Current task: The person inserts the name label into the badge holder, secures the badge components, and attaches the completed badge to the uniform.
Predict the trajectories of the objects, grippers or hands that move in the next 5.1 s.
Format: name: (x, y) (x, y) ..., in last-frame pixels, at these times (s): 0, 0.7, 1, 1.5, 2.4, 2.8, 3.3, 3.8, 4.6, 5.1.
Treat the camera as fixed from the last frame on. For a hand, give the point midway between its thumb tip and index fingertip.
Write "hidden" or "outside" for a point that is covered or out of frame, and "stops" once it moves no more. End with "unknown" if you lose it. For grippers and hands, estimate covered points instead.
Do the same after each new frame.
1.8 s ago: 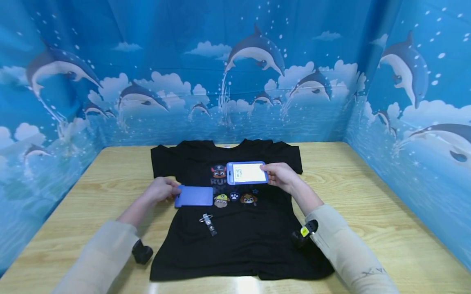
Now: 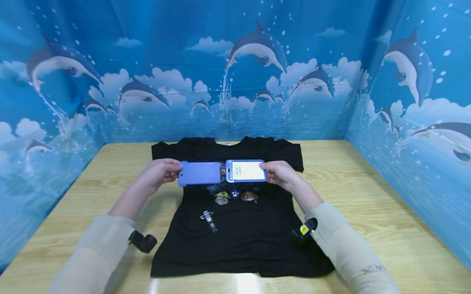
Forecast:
blue badge holder back cover: (199, 173) (209, 172) (211, 172) (212, 172) (212, 173) (212, 173) (212, 173) (214, 173) stops
left hand: (181, 166) (191, 165) (193, 165) (194, 165) (195, 167) (194, 168) (195, 168) (195, 167) (197, 168) (199, 169)

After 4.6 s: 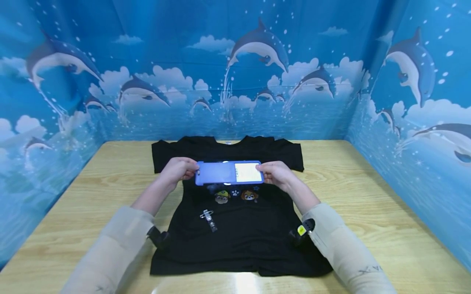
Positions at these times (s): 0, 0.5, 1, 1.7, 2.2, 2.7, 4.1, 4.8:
blue badge holder back cover: (216, 173) (217, 173) (220, 173) (220, 173) (221, 172) (221, 173) (225, 172) (226, 172)
left hand: (198, 166) (200, 168) (201, 167) (201, 167) (202, 167) (203, 167) (206, 166) (208, 166)

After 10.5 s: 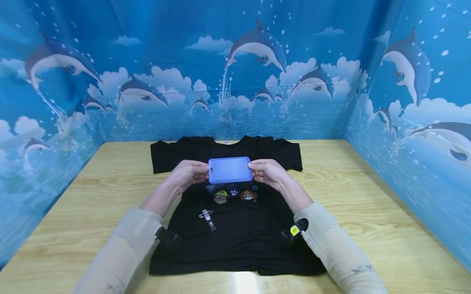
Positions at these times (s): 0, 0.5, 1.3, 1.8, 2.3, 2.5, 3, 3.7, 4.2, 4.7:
left hand: (210, 168) (210, 169) (210, 168) (209, 168) (208, 173) (207, 180) (206, 201) (206, 216) stops

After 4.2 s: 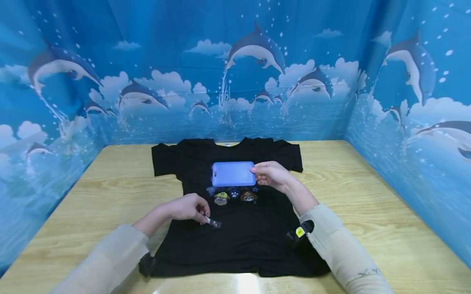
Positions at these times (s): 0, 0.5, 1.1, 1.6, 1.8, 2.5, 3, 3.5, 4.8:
blue badge holder frame with white name label: (234, 174) (235, 174) (235, 175) (235, 175) (235, 176) (233, 177) (234, 176) (234, 176) (226, 190)
blue badge holder back cover: (234, 174) (235, 174) (235, 175) (235, 175) (235, 176) (233, 177) (234, 176) (234, 176) (226, 190)
metal badge clip with clear strap: (211, 222) (211, 220) (209, 198) (207, 190) (206, 187) (207, 179) (208, 178) (208, 177) (212, 173)
left hand: (206, 220) (207, 216) (205, 196) (202, 189) (201, 185) (201, 178) (203, 177) (201, 176) (207, 169)

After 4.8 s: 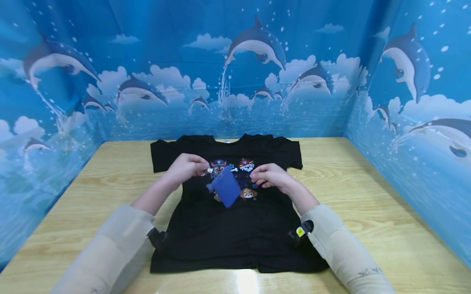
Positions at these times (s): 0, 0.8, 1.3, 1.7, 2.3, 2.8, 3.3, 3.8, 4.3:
blue badge holder frame with white name label: (226, 187) (229, 189) (232, 191) (234, 189) (236, 185) (236, 187) (235, 186) (232, 184) (232, 181)
blue badge holder back cover: (226, 187) (229, 189) (232, 191) (234, 189) (236, 185) (236, 187) (235, 186) (232, 184) (232, 181)
metal badge clip with clear strap: (211, 170) (218, 168) (220, 166) (223, 165) (227, 160) (230, 157) stops
left hand: (207, 166) (216, 164) (220, 160) (213, 159) (228, 166) stops
right hand: (251, 176) (229, 170) (224, 177) (227, 174) (228, 169) stops

